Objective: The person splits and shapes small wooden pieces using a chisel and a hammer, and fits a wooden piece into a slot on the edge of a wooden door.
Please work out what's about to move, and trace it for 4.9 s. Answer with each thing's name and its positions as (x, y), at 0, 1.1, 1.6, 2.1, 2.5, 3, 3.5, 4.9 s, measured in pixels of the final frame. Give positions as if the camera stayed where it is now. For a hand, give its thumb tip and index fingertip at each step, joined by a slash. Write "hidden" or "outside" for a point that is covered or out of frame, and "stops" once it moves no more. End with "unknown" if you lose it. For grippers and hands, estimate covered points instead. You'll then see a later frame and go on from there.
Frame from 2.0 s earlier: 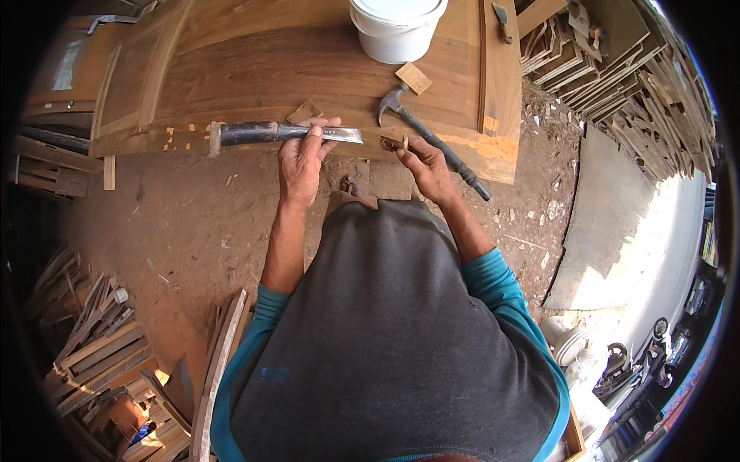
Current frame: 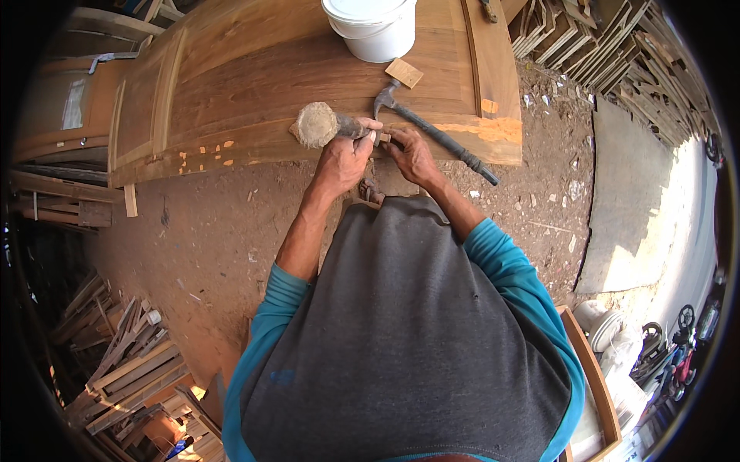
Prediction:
chisel with dark handle and frayed end: (339, 126) (338, 121) (364, 121) (386, 121) (384, 111) (310, 110) (238, 190) (316, 299)
claw hammer: (432, 132) (432, 130) (436, 121) (430, 115) (457, 110) (446, 106) (427, 111) hidden
rough chipped wood block: (384, 137) (382, 135) hidden hidden hidden hidden hidden (346, 195)
left hand: (369, 136)/(377, 129) (370, 133)/(374, 126) (378, 136)/(381, 125) (391, 140)/(390, 129) (392, 134)/(393, 120) (341, 112)/(343, 108) (253, 176)/(259, 170) (318, 295)/(331, 294)
right hand: (386, 146)/(383, 132) (411, 142)/(413, 117) (448, 144)/(459, 139) (473, 145)/(480, 126) (495, 148)/(506, 133) (460, 140)/(471, 133) (438, 128)/(440, 116) (358, 194)/(346, 186)

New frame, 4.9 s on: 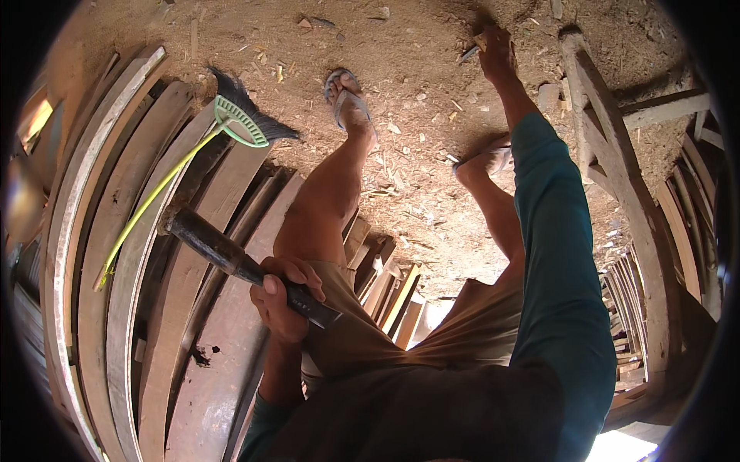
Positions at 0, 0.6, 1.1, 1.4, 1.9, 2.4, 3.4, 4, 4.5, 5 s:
chisel with dark handle and frayed end: (249, 268) (321, 342) hidden hidden hidden hidden hidden hidden hidden hidden
rough chipped wood block: (480, 43) (547, 452) hidden hidden hidden hidden hidden (653, 422) hidden (665, 403)
left hand: (264, 277)/(297, 279) (391, 366)/(403, 344) unknown
right hand: (476, 50)/(483, 25) (532, 381)/(532, 317) unknown

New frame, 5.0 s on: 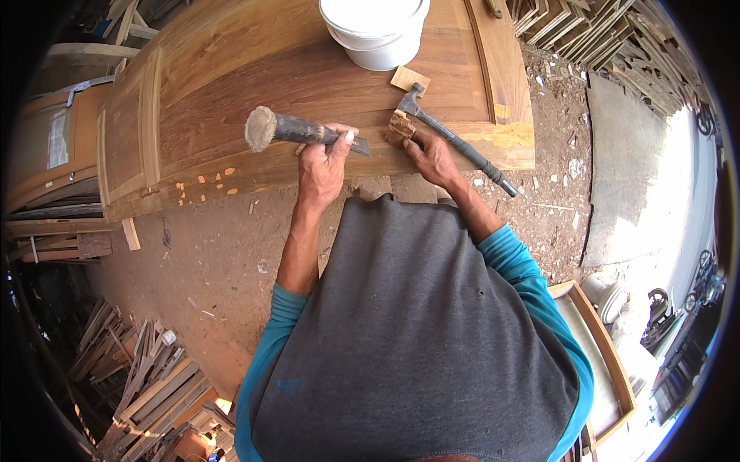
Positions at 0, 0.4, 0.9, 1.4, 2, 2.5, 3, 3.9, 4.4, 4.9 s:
chisel with dark handle and frayed end: (305, 133) (336, 164) (298, 140) (311, 137) (286, 152) (307, 147) (325, 141) (359, 143) (297, 149) (279, 177)
claw hammer: (456, 139) (456, 139) (456, 139) (456, 139) (456, 139) (456, 139) (454, 137) (462, 134) (464, 127) (463, 153)
rough chipped wood block: (401, 125) (402, 135) (396, 148) (360, 94) stops
flat brown wood piece: (309, 148) (309, 148) (317, 142) (329, 152) (368, 152) (383, 151) (387, 141) stops
left hand: (349, 133)/(352, 135) (352, 179)/(349, 182) (313, 152)/(298, 154) (322, 159)/(308, 156) (303, 154)/(305, 148) (337, 150)/(333, 145) (357, 147)/(350, 140) (377, 149)/(373, 139) (325, 136)/(326, 133) (301, 161)/(298, 157)
right hand: (407, 144)/(404, 137) (413, 151)/(413, 141) (404, 163)/(412, 159) (385, 149)/(392, 129) (385, 157)/(384, 147) (392, 159)/(395, 145) (442, 144)/(450, 123) (460, 172)/(461, 115) (473, 150)/(472, 119) (415, 94)/(418, 79)

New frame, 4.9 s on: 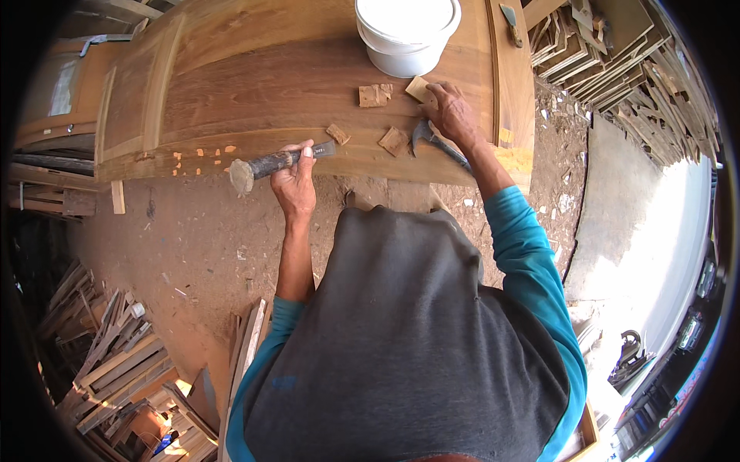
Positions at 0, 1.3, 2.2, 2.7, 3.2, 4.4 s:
chisel with dark handle and frayed end: (281, 162) (417, 214) (584, 159) (570, 126) (548, 109) (582, 124)
flat pale wood piece: (420, 89) (459, 209) (604, 178) (608, 100) (560, 27) outside
left hand: (306, 149)/(304, 145) (444, 218)/(431, 213) (595, 179)/(582, 173) (582, 141)/(570, 140) (563, 116)/(546, 120) (594, 128)/(587, 132)
right hand: (427, 106)/(432, 91) (472, 231)/(470, 212) (604, 182)/(596, 175) (606, 101)/(600, 103) (559, 31)/(555, 29) (515, 8)/(510, 1)

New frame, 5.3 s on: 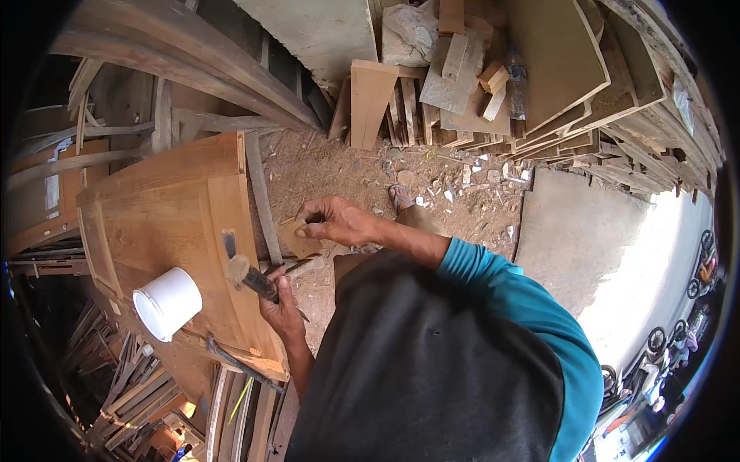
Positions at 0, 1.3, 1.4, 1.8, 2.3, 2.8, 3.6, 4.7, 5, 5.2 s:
chisel with dark handle and frayed end: (264, 288) (256, 397) (255, 397) (235, 375) (224, 355) (207, 369) (215, 383) (228, 362) stops
flat pale wood piece: (298, 238) (257, 383) (257, 384) (240, 368) (231, 354) (231, 356) (222, 366) (224, 345) (226, 354) (228, 361)
left hand: (282, 279)/(283, 274) (260, 391)/(258, 390) (260, 391)/(258, 390) (244, 374)/(241, 372) (233, 358)/(232, 358) (239, 366)/(228, 352) (224, 373)/(220, 365) (220, 348)/(220, 340) (231, 354)/(213, 345) (232, 364)/(225, 359)
right hand: (300, 235)/(302, 233) (334, 358)/(336, 349) (334, 359)/(336, 350) (267, 369)/(260, 355) (248, 357)/(237, 346) (202, 373)/(202, 361) (219, 385)/(205, 376) (234, 365)/(221, 357) stops

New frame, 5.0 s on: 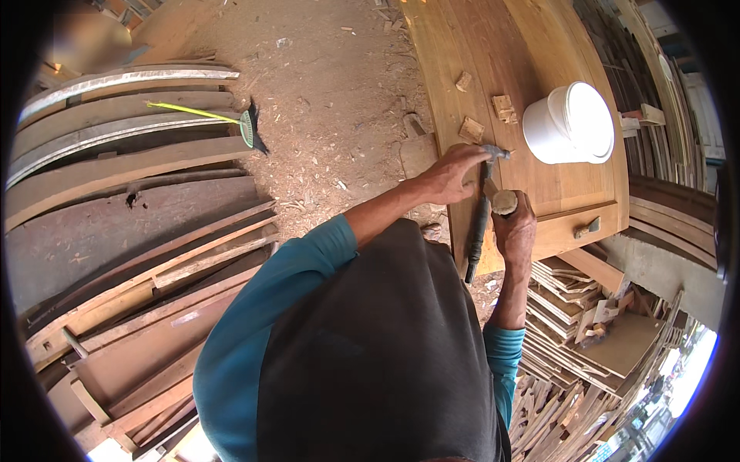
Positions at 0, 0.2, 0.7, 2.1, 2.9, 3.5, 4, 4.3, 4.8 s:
chisel with dark handle and frayed end: (498, 198) (497, 202) (539, 220) (513, 204) (509, 208) (499, 209) (458, 166) (458, 153) (476, 161)
claw hammer: (481, 210) (481, 210) (481, 210) (481, 210) (481, 210) (481, 210) (479, 202) (478, 196) (506, 217)
flat pale wood piece: (465, 172) (478, 188) (462, 190) (455, 189) (455, 190) (460, 190) (464, 190) (467, 189) hidden
left hand: (474, 185)/(486, 156) (479, 198)/(485, 186) (454, 193)/(455, 184) (452, 193)/(452, 185) (459, 194)/(455, 188) (471, 210)/(478, 191) (468, 192)/(469, 184) (469, 188)/(470, 180) (476, 190)/(475, 180)
right hand: (494, 206)/(506, 197) (490, 208)/(502, 194) (532, 207)/(544, 190) (523, 177)/(529, 180) (506, 180)/(519, 181) (476, 182)/(495, 182) (476, 213)/(491, 205) (467, 203)/(482, 195) (495, 218)/(502, 217)

